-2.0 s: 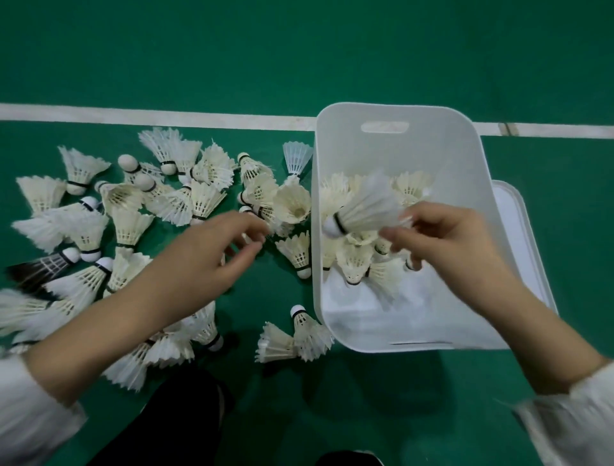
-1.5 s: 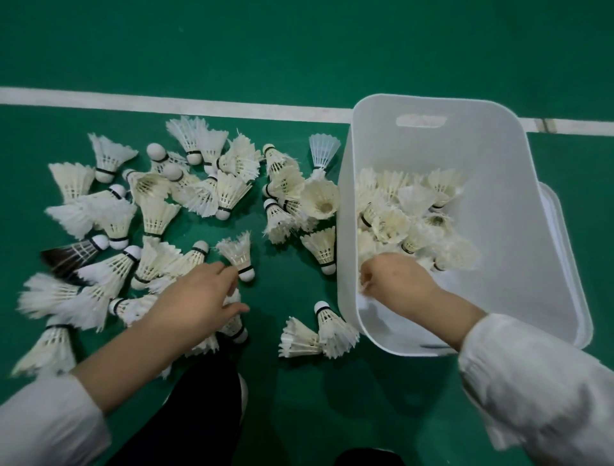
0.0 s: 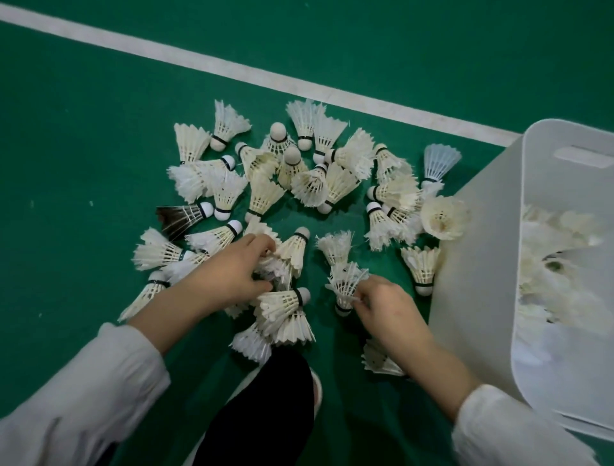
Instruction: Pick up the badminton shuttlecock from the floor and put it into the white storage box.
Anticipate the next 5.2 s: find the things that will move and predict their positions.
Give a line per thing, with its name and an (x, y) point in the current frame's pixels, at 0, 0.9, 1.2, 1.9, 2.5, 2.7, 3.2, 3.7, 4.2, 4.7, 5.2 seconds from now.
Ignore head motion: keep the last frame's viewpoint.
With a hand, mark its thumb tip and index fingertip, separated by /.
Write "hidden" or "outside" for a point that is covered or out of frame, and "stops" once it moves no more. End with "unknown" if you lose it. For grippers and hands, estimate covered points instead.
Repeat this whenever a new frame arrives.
ragged white shuttlecock: (345, 285) (344, 252) (343, 254) outside (502, 324) (528, 334) (513, 356) stops
cream feather shuttlecock: (293, 250) (293, 250) (307, 254) (488, 188) outside outside outside (600, 328) outside stops
white feather shuttlecock: (274, 270) (284, 295) (289, 306) (426, 266) (542, 353) (540, 360) (562, 357) (593, 312) (598, 316) (599, 333) (561, 335)
left hand: (274, 279)/(275, 247) (283, 268)/(297, 261) (279, 277)/(301, 252) (451, 224)/(464, 187) (585, 318)/(607, 280) (585, 325)/(600, 286) (593, 325)/outside (607, 280)/(591, 278) (599, 291)/(588, 286) (557, 286)/(549, 285) (428, 325)/(424, 321)
right hand: (355, 291)/(356, 296) (356, 261)/(359, 265) (357, 259)/(357, 263) outside (540, 354)/(515, 347) (549, 361)/(519, 334) outside (599, 350)/(590, 352) outside outside (587, 336)/(589, 341)

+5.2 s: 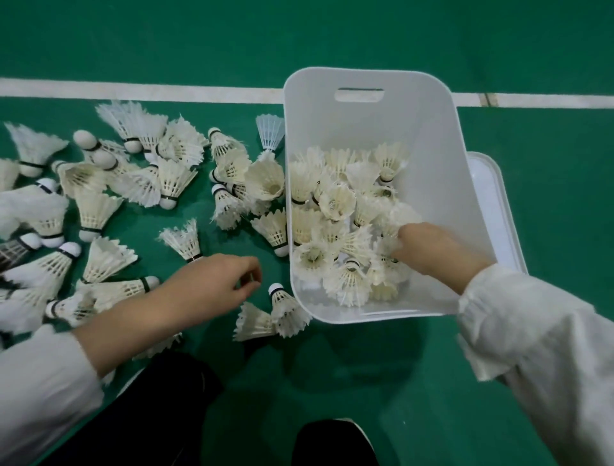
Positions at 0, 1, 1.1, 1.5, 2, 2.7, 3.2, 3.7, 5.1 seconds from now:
cream feather shuttlecock: (253, 323) (172, 271) (165, 270) (195, 241) (198, 241) (194, 177) (402, 202) (400, 267) (401, 274)
cream feather shuttlecock: (96, 213) (96, 213) (96, 213) (96, 213) (86, 202) (121, 176) (294, 154) (361, 199) (380, 243)
cream feather shuttlecock: (106, 261) (106, 261) (106, 261) (117, 258) (86, 246) (61, 258) (208, 253) (274, 279) (336, 184)
left hand: (261, 279)/(262, 277) (141, 231)/(162, 258) (128, 230)/(152, 250) (102, 270)/(97, 248) (76, 212)/(71, 221) (93, 184)/(94, 189) (275, 173)/(276, 170) (350, 217)/(347, 207) (324, 207)/(326, 204)
right hand: (403, 243)/(409, 248) (145, 282)/(109, 226) (140, 279)/(98, 226) (160, 254)/(187, 252) (164, 248)/(189, 248) (162, 180)/(178, 183) (417, 205)/(420, 210) (409, 292)/(409, 276) (389, 221)/(379, 216)

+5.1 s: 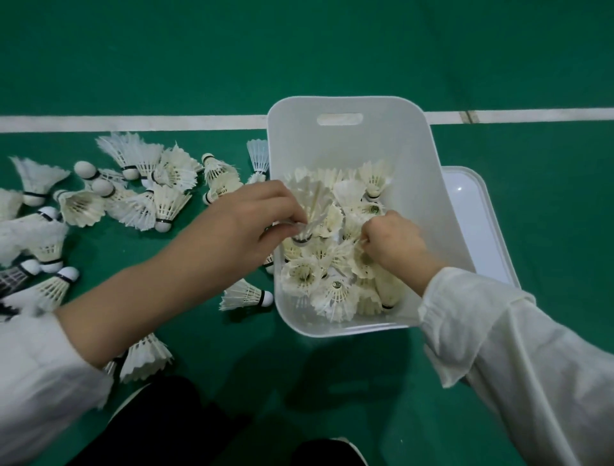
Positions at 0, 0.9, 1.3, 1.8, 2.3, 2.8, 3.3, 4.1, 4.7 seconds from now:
white feather shuttlecock: (245, 295) (245, 295) (244, 291) (177, 289) (151, 263) (147, 259) (140, 241) (356, 139) (333, 211)
cream feather shuttlecock: (309, 204) (303, 297) (304, 302) stops
white feather shuttlecock: (45, 291) (45, 291) (45, 291) (45, 291) (51, 292) (42, 260) (58, 295) (144, 268) (223, 265)
white feather shuttlecock: (47, 245) (47, 245) (47, 245) (47, 245) (47, 245) (47, 245) (42, 234) (199, 162) (290, 168)
left hand: (299, 225)/(302, 223) (225, 289)/(216, 288) (233, 298)/(225, 297) (153, 296)/(159, 288) (14, 286)/outside outside (33, 239)/(25, 251) (182, 184)/(188, 178) (280, 192)/(279, 188)
right hand: (372, 236)/(364, 232) (312, 321)/(313, 319) (321, 296)/(302, 283) (160, 285)/(163, 276) (127, 274)/(136, 277) (127, 259)/(136, 263) (121, 238)/(129, 240) (354, 149)/(357, 155) (341, 220)/(338, 223)

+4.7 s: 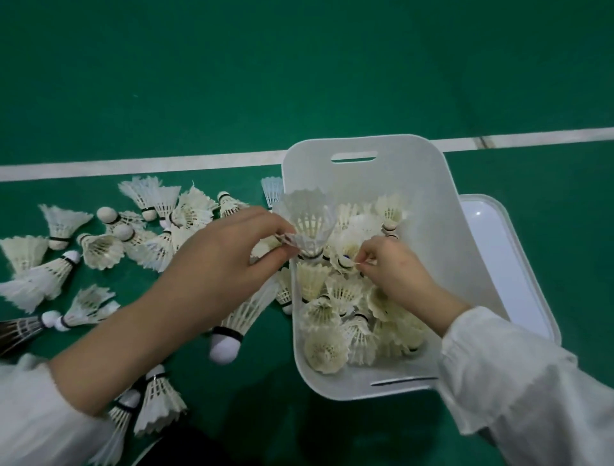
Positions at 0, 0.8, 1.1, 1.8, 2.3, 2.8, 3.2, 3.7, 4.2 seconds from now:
white feather shuttlecock: (242, 320) (256, 235) (239, 233) (320, 135) (345, 206) (326, 216) hidden hidden hidden
white feather shuttlecock: (309, 221) (335, 187) (309, 228) (346, 256) stops
white feather shuttlecock: (153, 251) (153, 251) (153, 251) (153, 251) (153, 251) (153, 251) (153, 251) (157, 246) (114, 245)
ragged white shuttlecock: (235, 265) (235, 265) (235, 265) (235, 265) (239, 264) (227, 268) (211, 272) (228, 268) (230, 272)
left hand: (300, 247)/(298, 240) (255, 246)/(251, 234) (230, 249)/(234, 248) (196, 215)/(197, 191) (236, 273)/(230, 261) (209, 250)/(210, 259) (187, 271)/(187, 284) (163, 252)/(153, 245) (103, 261)/(105, 264)
right hand: (359, 259)/(356, 262) (344, 192)/(343, 199) (307, 224)/(313, 229) (325, 157)/(321, 163) (348, 207)/(348, 213) (333, 197)/(335, 195) (208, 293)/(201, 275) (207, 276)/(211, 280) (223, 271)/(219, 274)

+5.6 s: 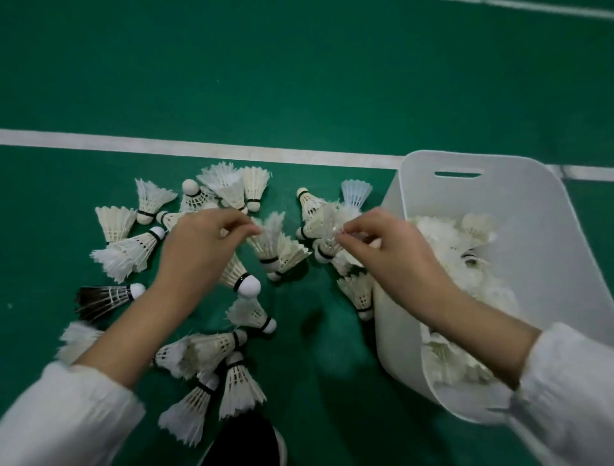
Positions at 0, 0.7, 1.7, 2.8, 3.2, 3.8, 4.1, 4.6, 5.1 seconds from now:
white feather shuttlecock: (237, 276) (421, 284) (419, 295) (468, 276) (491, 272) (488, 257) (486, 262) stops
ragged white shuttlecock: (269, 242) (471, 206) (464, 236) (488, 229) (493, 224) stops
ragged white shuttlecock: (331, 231) (523, 234) hidden hidden hidden hidden hidden hidden hidden
cream feather shuttlecock: (290, 257) (290, 257) (290, 257) (290, 257) (290, 257) (301, 256) (288, 256) (290, 256) (257, 284)
left hand: (260, 225)/(257, 227) (471, 222)/(470, 223) (469, 243)/(468, 244) (471, 269)/(490, 247) (492, 283)/(496, 281) (328, 252)/(328, 242) (293, 271)/(291, 237) (295, 267)/(295, 236) (260, 302)/(249, 264)
right hand: (335, 230)/(333, 229) (532, 238)/(521, 237) (503, 253)/(497, 213) (516, 248)/(499, 246) (496, 321)/(487, 279) (508, 274)/(505, 282) (512, 278)/(497, 277) (497, 250)/(491, 254) (258, 290)/(269, 296)

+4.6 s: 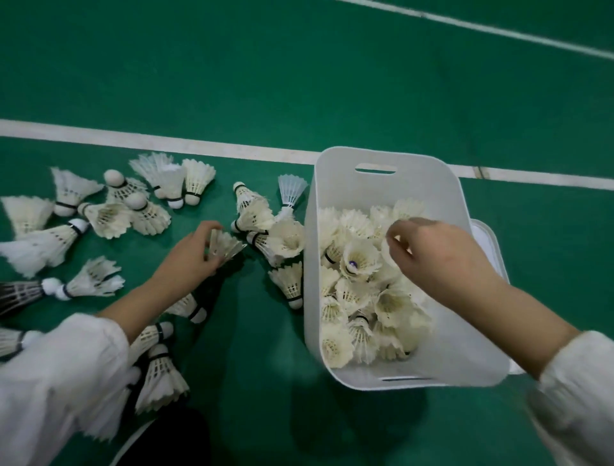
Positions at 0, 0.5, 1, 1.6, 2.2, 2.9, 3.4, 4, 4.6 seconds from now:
cream feather shuttlecock: (224, 248) (158, 275) (202, 272) (201, 272) (197, 229) (361, 270) (366, 288) (366, 288) hidden
frayed white shuttlecock: (187, 307) (187, 307) (187, 307) (22, 346) (95, 319) (237, 332) (252, 329) (273, 256) (270, 276)
ragged white shuttlecock: (93, 280) (93, 280) (93, 280) (99, 279) (192, 234) (311, 259) (314, 261) (351, 233) (334, 251)
left hand: (222, 258)/(223, 227) (174, 291)/(163, 252) (154, 292)/(152, 283) (82, 284)/(100, 250) (159, 257)/(162, 255) (303, 282)/(302, 279) (315, 277)/(310, 276) (271, 243)/(274, 234) (279, 293)/(275, 290)
right hand: (390, 235)/(390, 240) (174, 279)/(187, 285) (205, 279)/(216, 286) (202, 278)/(213, 285) (205, 229)/(215, 236) (361, 291)/(359, 291) (367, 265)/(359, 242) (372, 218)/(369, 223) (344, 252)/(351, 271)

